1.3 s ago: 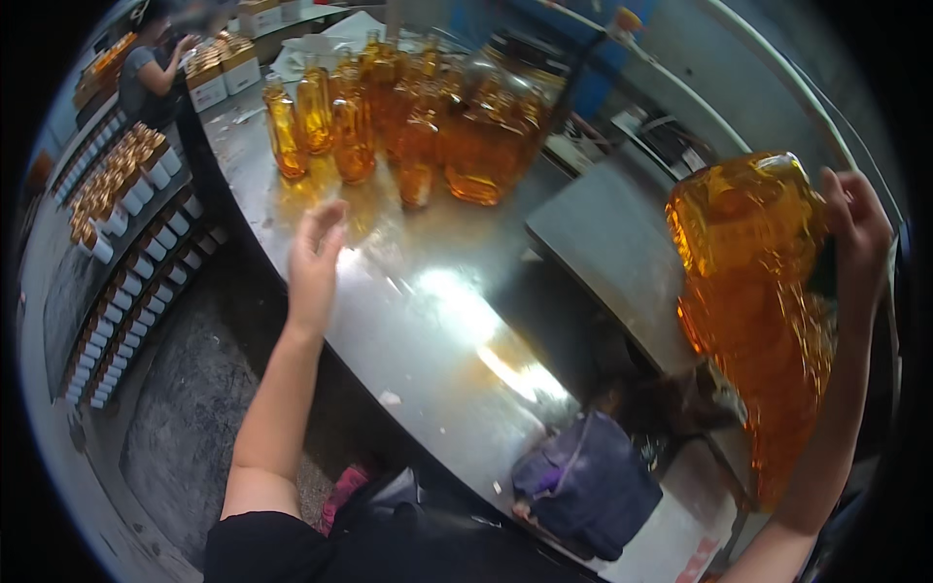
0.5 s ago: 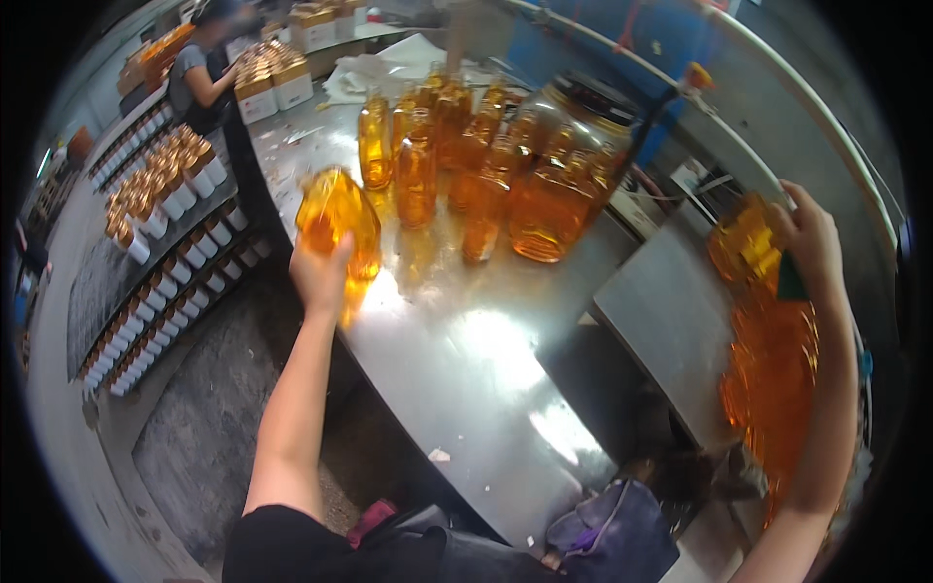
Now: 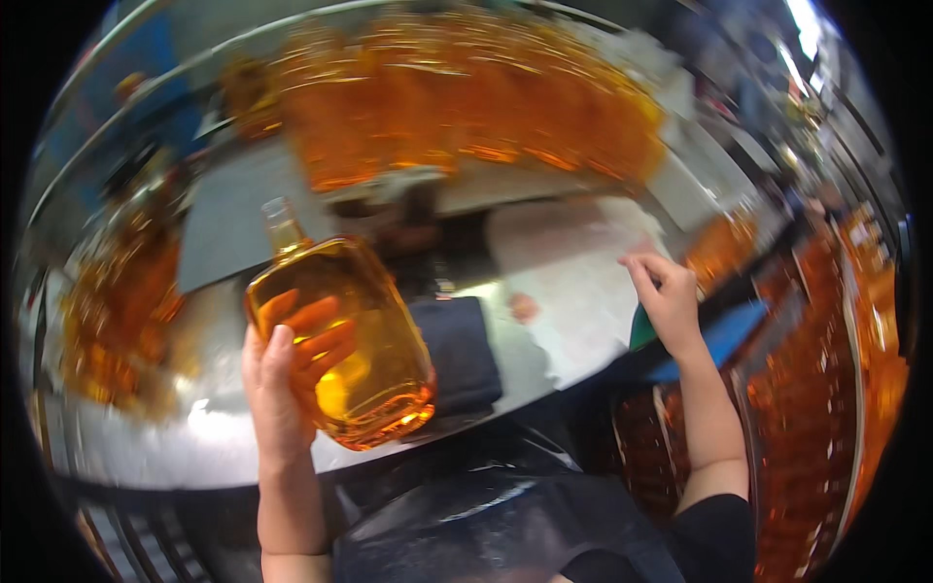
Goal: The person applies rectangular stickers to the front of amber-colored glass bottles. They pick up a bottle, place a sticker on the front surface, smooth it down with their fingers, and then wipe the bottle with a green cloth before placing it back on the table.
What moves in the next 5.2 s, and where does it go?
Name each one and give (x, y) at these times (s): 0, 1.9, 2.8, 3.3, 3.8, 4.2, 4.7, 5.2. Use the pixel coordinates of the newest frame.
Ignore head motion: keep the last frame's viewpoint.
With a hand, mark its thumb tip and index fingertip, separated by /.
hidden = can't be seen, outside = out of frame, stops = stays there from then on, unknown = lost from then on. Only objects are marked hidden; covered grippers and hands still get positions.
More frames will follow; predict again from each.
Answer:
amber glass bottle: (343, 340) (411, 296) (415, 296) (418, 294) (402, 291) stops
green scraper: (641, 328) hidden (508, 335) (556, 222) (382, 234) (484, 338) (455, 340) (427, 342)
left hand: (273, 322)/(292, 288) (428, 351)/(390, 259) (440, 344)/(397, 247) (436, 346)/(399, 249) (431, 351)/(349, 246) (336, 320)/(328, 266) (317, 315)/(321, 273) (354, 305)/(339, 268)
right hand: (632, 266)/(626, 264) (461, 361)/(447, 294) (452, 338)/(425, 250) (532, 130)/(486, 153) (443, 255)/(412, 255) (502, 363)/(486, 364) (409, 383)/(393, 369) (476, 385)/(443, 364)

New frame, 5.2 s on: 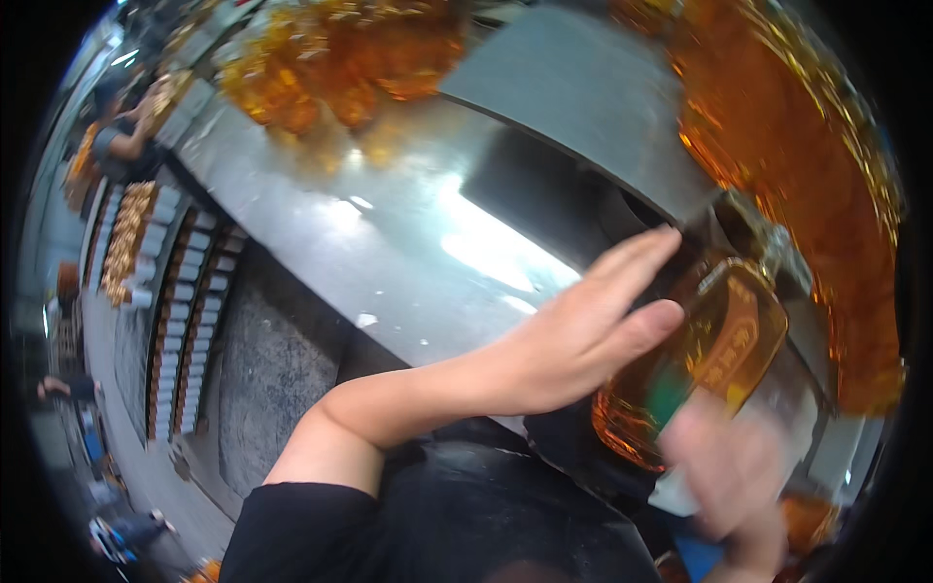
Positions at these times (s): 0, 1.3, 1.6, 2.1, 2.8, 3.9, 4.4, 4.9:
amber glass bottle: (692, 357) outside outside stops
amber glass bottle: hidden (287, 76) (313, 157) (649, 329) (641, 312) (707, 350) stops
green scraper: (668, 396) hidden (714, 63) (762, 506) hidden hidden (726, 471) (717, 466)
pink sticker with gold lettering: hidden hidden hidden hidden (685, 480) (718, 358) stops
left hand: (673, 316)/(662, 237) (311, 78)/(273, 84) (326, 159)/(309, 148) (654, 262)/(649, 230) (656, 257)/(635, 206) (661, 397)/(722, 278) (671, 397)/(732, 275) (678, 400)/(731, 280)
right hand: (653, 469)/(667, 441) outside outside (813, 467)/(802, 463) (636, 514)/(664, 493) (680, 432)/(744, 359) (685, 423)/(755, 317) (681, 416)/(741, 315)

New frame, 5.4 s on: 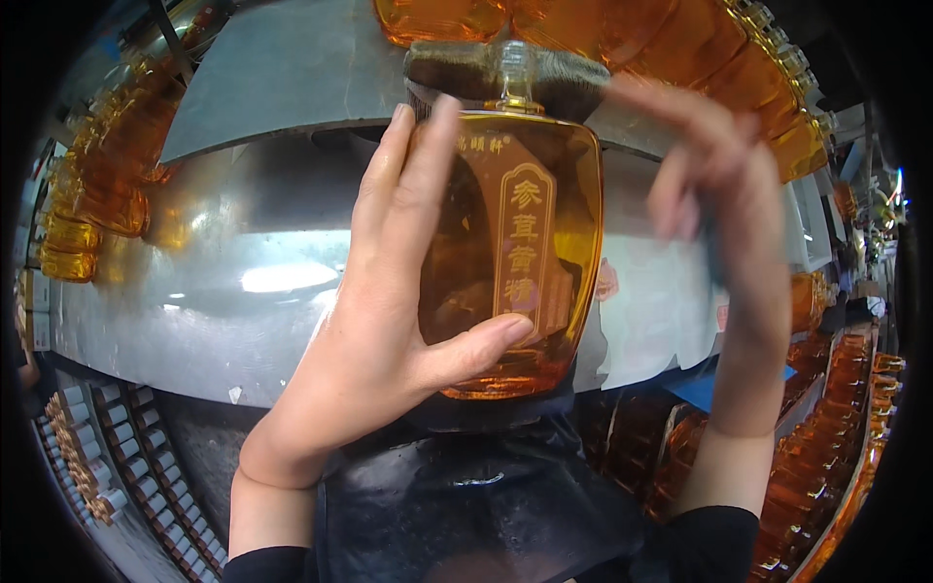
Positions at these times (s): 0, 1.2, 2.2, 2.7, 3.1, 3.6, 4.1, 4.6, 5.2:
amber glass bottle: (503, 251) (481, 257) (533, 387) outside outside hidden hidden hidden hidden
amber glass bottle: (101, 204) (101, 204) (101, 204) (101, 204) (119, 180) (174, 290) (461, 228) (413, 234) (492, 222)
green scraper: (714, 240) (487, 173) (717, 410) (684, 418) (659, 422) (635, 426) (686, 361) (684, 371) (653, 416)
pink sticker with gold lettering: (525, 245) (499, 256) (534, 426) hidden hidden hidden hidden hidden hidden
pink sticker with gold lettering: (745, 313) (745, 313) (745, 313) (745, 313) (745, 313) (745, 313) (745, 313) (738, 311) (675, 355)
left hand: (515, 326)/(443, 121) (336, 298)/(343, 178) (454, 362)/(541, 208) (115, 235)/(79, 244) (142, 176)/(98, 216) (164, 304)/(157, 273) (395, 170)/(423, 156) (371, 181)/(363, 140) (466, 374)/(505, 292)
right hand: (726, 153)/(624, 99) (548, 174)/(533, 152) (626, 319)/(672, 144) unknown

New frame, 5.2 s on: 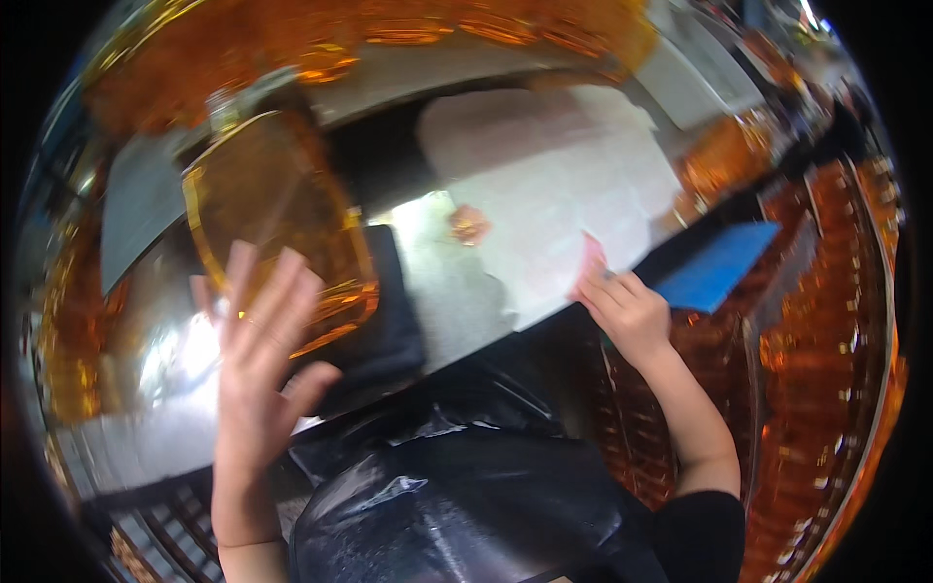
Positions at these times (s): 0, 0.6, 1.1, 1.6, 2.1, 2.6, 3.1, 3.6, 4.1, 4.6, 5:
amber glass bottle: (280, 233) (287, 242) (270, 241) (267, 242) (267, 240) (262, 241) (259, 243) (259, 243) (275, 249) (79, 169) (126, 96)
green scraper: (608, 338) (527, 321) (352, 282) (375, 280) (368, 284) (211, 129) (305, 218) (220, 353) (317, 246) (92, 75) (150, 44)
pink sticker with gold lettering: (590, 265) (263, 236) (252, 229) (258, 226) (266, 230) (261, 228) (266, 223) (266, 223) (267, 229) hidden hidden
left hand: (330, 367)/(313, 283) (335, 356)/(208, 253) (285, 293)/(228, 178) (299, 290)/(232, 181) (306, 293)/(233, 179) (318, 296)/(181, 186) (160, 337)/(172, 233) (131, 323)/(179, 235) (174, 238)/(242, 205) (132, 373)/(130, 346) (79, 403)/(73, 439)
right hand: (588, 301)/(588, 282) (341, 283)/(295, 254) (309, 280)/(263, 169) (327, 287)/(266, 174) (322, 290)/(272, 166) (244, 130)/(192, 113) (348, 236)/(299, 242) (246, 338)/(217, 334) (315, 233)/(296, 168) unknown

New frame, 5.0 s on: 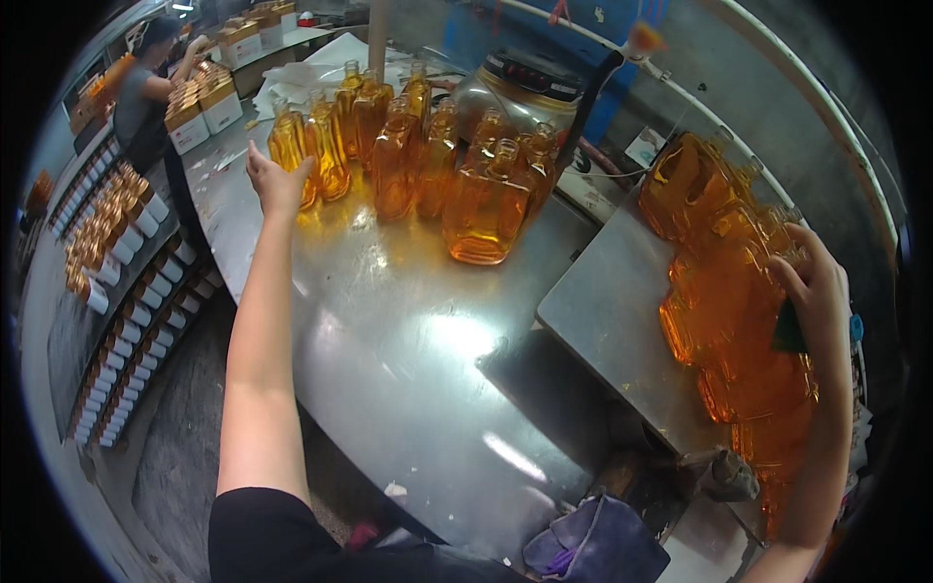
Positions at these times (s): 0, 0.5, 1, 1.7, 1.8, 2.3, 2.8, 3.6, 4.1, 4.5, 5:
amber glass bottle: (736, 277) (747, 331) hidden hidden hidden hidden hidden hidden hidden hidden hidden
amber glass bottle: (292, 157) (358, 286) (651, 523) (662, 538) (662, 538) (662, 538) (662, 538) (662, 538) (669, 539) stops
green scraper: (787, 328) outside outside outside outside hidden outside outside outside outside outside
pink sticker with gold lettering: hidden hidden hidden outside outside outside outside (755, 526) (666, 545) (668, 535) (667, 534)
white backing sheet: (714, 536) (714, 536) (714, 536) (722, 577) (724, 567) hidden hidden hidden hidden hidden hidden
left hand: (308, 157)/(258, 145) (343, 298)/(335, 270) (659, 495)/(656, 459) (618, 468)/(617, 415) (621, 461)/(625, 414) (605, 424)/(598, 393) (620, 467)/(624, 432) outside/(644, 549) (641, 566)/(700, 510) (648, 558)/(712, 492) (648, 570)/(706, 501)
right hand: (785, 257)/(793, 236) (738, 553)/(741, 540) outside outside (701, 572)/(731, 572) unknown

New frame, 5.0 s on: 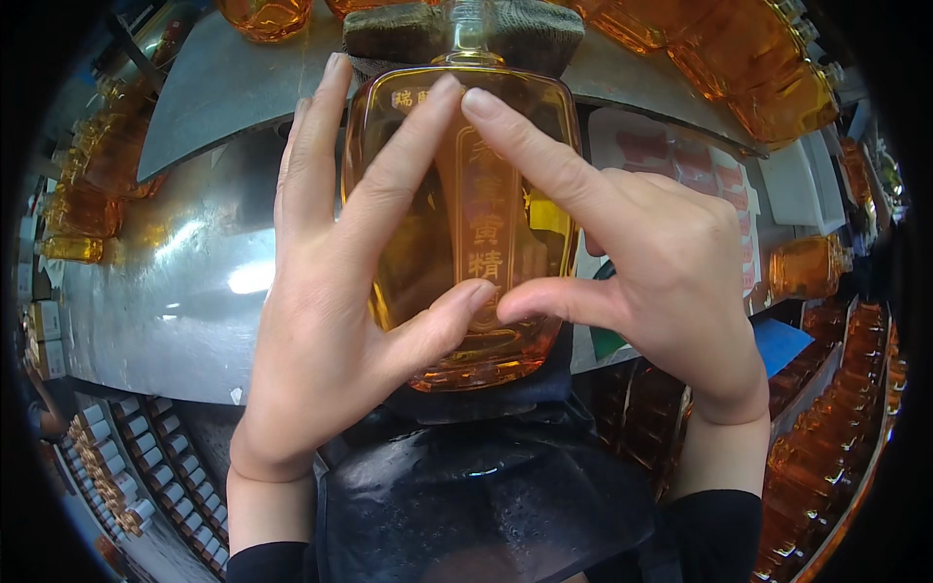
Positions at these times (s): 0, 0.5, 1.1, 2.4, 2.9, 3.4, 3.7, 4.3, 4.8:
amber glass bottle: (464, 223) (465, 222) (467, 217) (476, 187) (457, 258) (485, 258) (586, 559) (204, 13) hidden
green scraper: (605, 338) (605, 328) outside hidden hidden (638, 352) (666, 528) outside (560, 344)
pink sticker with gold lettering: (485, 211) (492, 218) (505, 219) (420, 167) (406, 271) (401, 285) hidden hidden hidden
left hand: (486, 298)/(437, 111) (483, 297)/(437, 116) (487, 325)/(346, 94) (220, 289)/(278, 134) (225, 237)/(271, 132) (221, 312)/(338, 146) (204, 362)/(283, 245) (111, 257)/(99, 247) (126, 155)/(106, 152)
right hand: (512, 315)/(496, 128) (512, 295)/(507, 118) (516, 101)/(466, 64) (380, 296)/(395, 258) (364, 208)/(387, 155) (590, 298)/(662, 166) (502, 519)/(598, 411) unknown

